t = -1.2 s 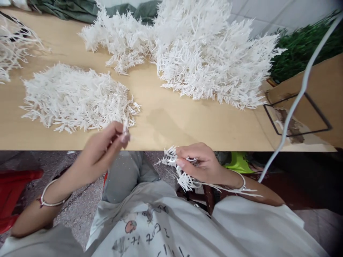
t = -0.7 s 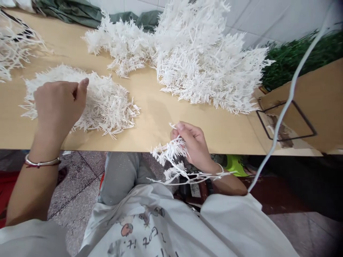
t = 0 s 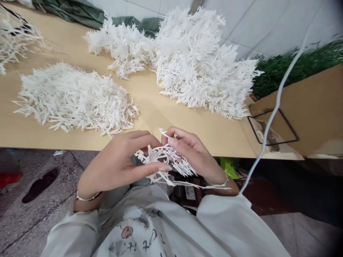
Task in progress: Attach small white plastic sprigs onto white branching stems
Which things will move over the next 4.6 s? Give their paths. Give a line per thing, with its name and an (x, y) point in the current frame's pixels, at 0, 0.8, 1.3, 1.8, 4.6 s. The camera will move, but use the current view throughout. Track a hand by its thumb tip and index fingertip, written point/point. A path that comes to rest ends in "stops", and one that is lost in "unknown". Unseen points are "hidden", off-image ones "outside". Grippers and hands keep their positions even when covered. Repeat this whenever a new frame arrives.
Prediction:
white branching stem with sprigs: (167, 161) (156, 152) (150, 168) (157, 166) (162, 165)
left hand: (163, 162)/(160, 155) (156, 143)/(155, 135) (146, 150)/(134, 165) (68, 114)/(71, 124) (105, 115)/(108, 112)
right hand: (169, 138)/(166, 147) (165, 152)/(172, 155) (151, 164)/(169, 166) (170, 152)/(188, 164) (169, 147)/(177, 161)

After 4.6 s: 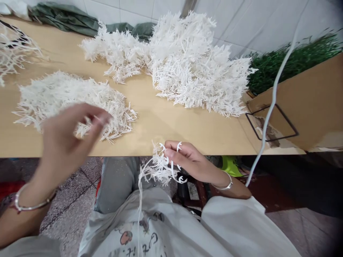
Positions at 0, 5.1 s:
white branching stem with sprigs: (160, 168) (168, 178)
left hand: (102, 122)/(104, 119) (110, 135)/(113, 141)
right hand: (166, 150)/(175, 163) (194, 173)/(190, 183)

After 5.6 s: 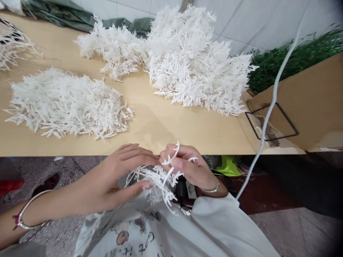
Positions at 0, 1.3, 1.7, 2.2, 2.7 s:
white branching stem with sprigs: (159, 181) (155, 182) (153, 181) (147, 178) (145, 183)
left hand: (147, 183)/(160, 166) (148, 163)/(149, 177) (150, 174)/(152, 171) (136, 156)/(138, 162) (138, 154)/(131, 168)
right hand: (171, 161)/(173, 170) (158, 165)/(151, 151) (152, 162)/(146, 151) (148, 161)/(154, 163) (147, 165)/(154, 169)

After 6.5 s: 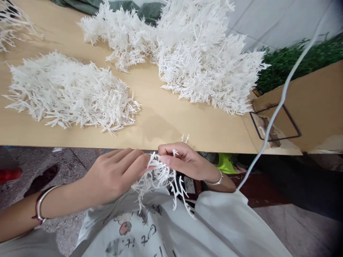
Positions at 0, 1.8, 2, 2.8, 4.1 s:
white branching stem with sprigs: (161, 177) (171, 176) (170, 177) (157, 182) (150, 145)
right hand: (159, 162)/(172, 168) (177, 149)/(186, 162) (176, 149)/(184, 162) (158, 162)/(164, 171) (132, 95)/(152, 115)

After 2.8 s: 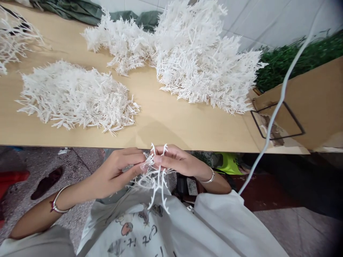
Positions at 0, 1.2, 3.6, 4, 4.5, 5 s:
white branching stem with sprigs: (153, 177) (147, 142) (149, 144) (145, 145) (143, 138) (141, 142)
left hand: (145, 165)/(137, 178) (120, 93)/(118, 118) (112, 115)/(120, 135) (117, 111)/(124, 133) (124, 111)/(118, 124) (119, 109)/(116, 108)
right hand: (154, 158)/(160, 167) (128, 96)/(148, 114) (142, 119)/(151, 123) (139, 118)/(148, 122) (140, 105)/(147, 111) (135, 109)/(141, 114)

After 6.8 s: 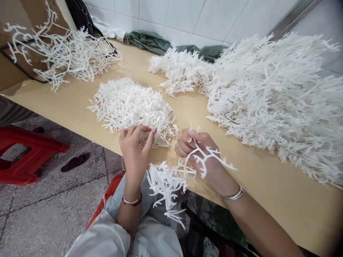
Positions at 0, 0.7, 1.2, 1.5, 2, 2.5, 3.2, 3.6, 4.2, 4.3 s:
white branching stem with sprigs: (177, 173) (194, 162) (201, 192) (208, 215) (196, 189) (183, 169) (183, 169) (141, 188) (171, 163) (172, 162)
left hand: (155, 131)/(152, 134) (193, 212)/(199, 159) (191, 179)/(191, 175) (194, 166)/(197, 164) (166, 159)/(196, 150) (179, 148)/(184, 153) (188, 156)/(182, 160) (157, 147)/(151, 161) (178, 147)/(173, 146) (179, 148)/(171, 137)
right hand: (185, 132)/(196, 148) (213, 112)/(220, 134) (222, 108)/(221, 96) unknown

